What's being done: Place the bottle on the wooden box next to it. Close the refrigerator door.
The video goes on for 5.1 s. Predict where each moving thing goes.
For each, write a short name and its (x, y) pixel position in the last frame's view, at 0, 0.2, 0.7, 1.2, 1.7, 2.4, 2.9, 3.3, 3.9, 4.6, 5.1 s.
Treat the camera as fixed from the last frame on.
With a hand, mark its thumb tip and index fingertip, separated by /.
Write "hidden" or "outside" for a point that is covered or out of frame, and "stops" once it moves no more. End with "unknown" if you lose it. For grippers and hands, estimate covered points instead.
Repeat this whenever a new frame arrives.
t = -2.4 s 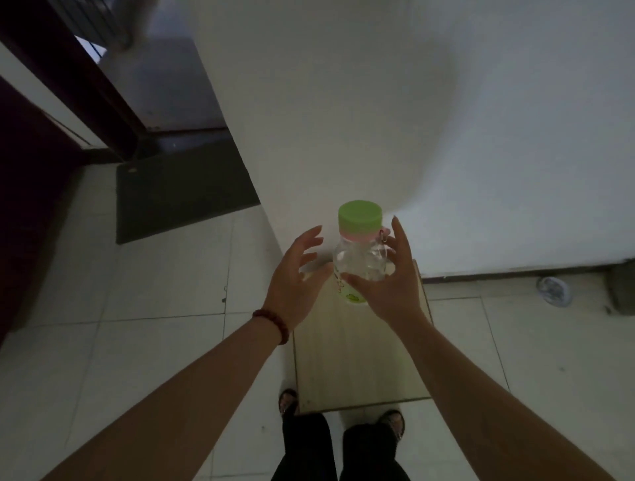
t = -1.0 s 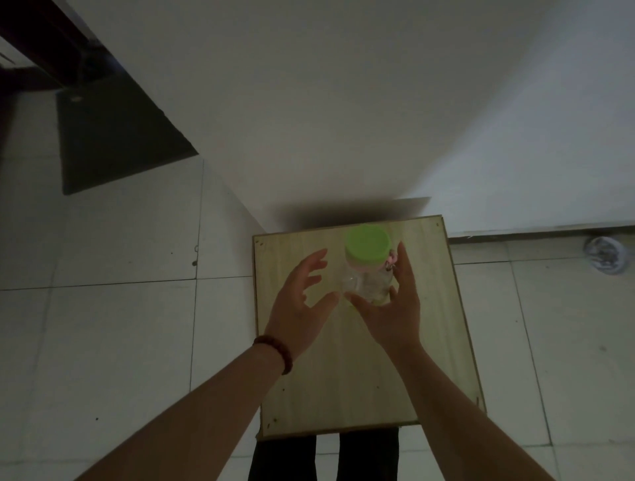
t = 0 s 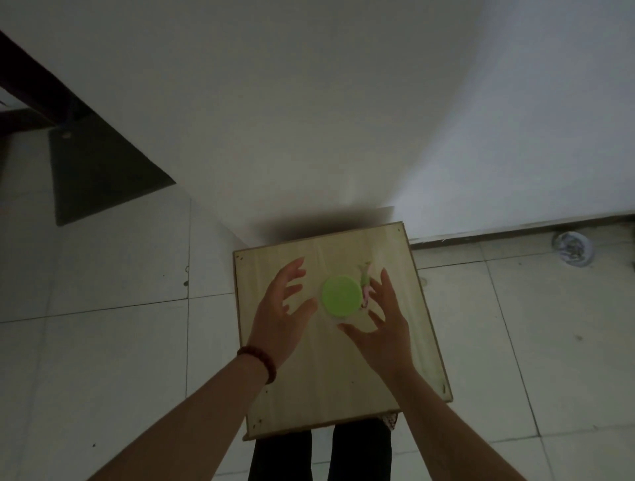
left hand: (315, 299)/(306, 259) (321, 296)/(308, 253) (317, 301)/(306, 217) unknown
right hand: (339, 327)/(382, 271) (345, 330)/(396, 267) (325, 340)/(418, 251) unknown

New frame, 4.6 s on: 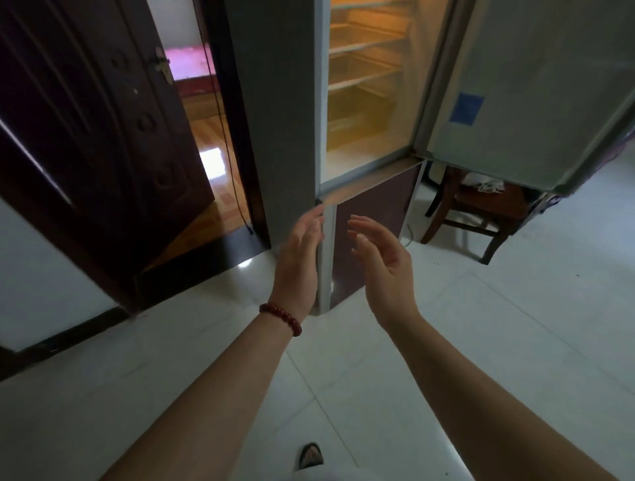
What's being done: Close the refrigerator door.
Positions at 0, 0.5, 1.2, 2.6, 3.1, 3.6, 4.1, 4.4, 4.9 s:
upper refrigerator door: (541, 89) (541, 89) (541, 89) (541, 89) (541, 89) (557, 40) (551, 48) (533, 62) (490, 59)
left hand: (318, 218)/(330, 203) (367, 124)/(368, 117) (451, 76)/(435, 73) outside outside outside outside outside outside
right hand: (357, 236)/(347, 222) (382, 141)/(391, 121) (457, 92)/(459, 75) outside outside outside outside outside outside

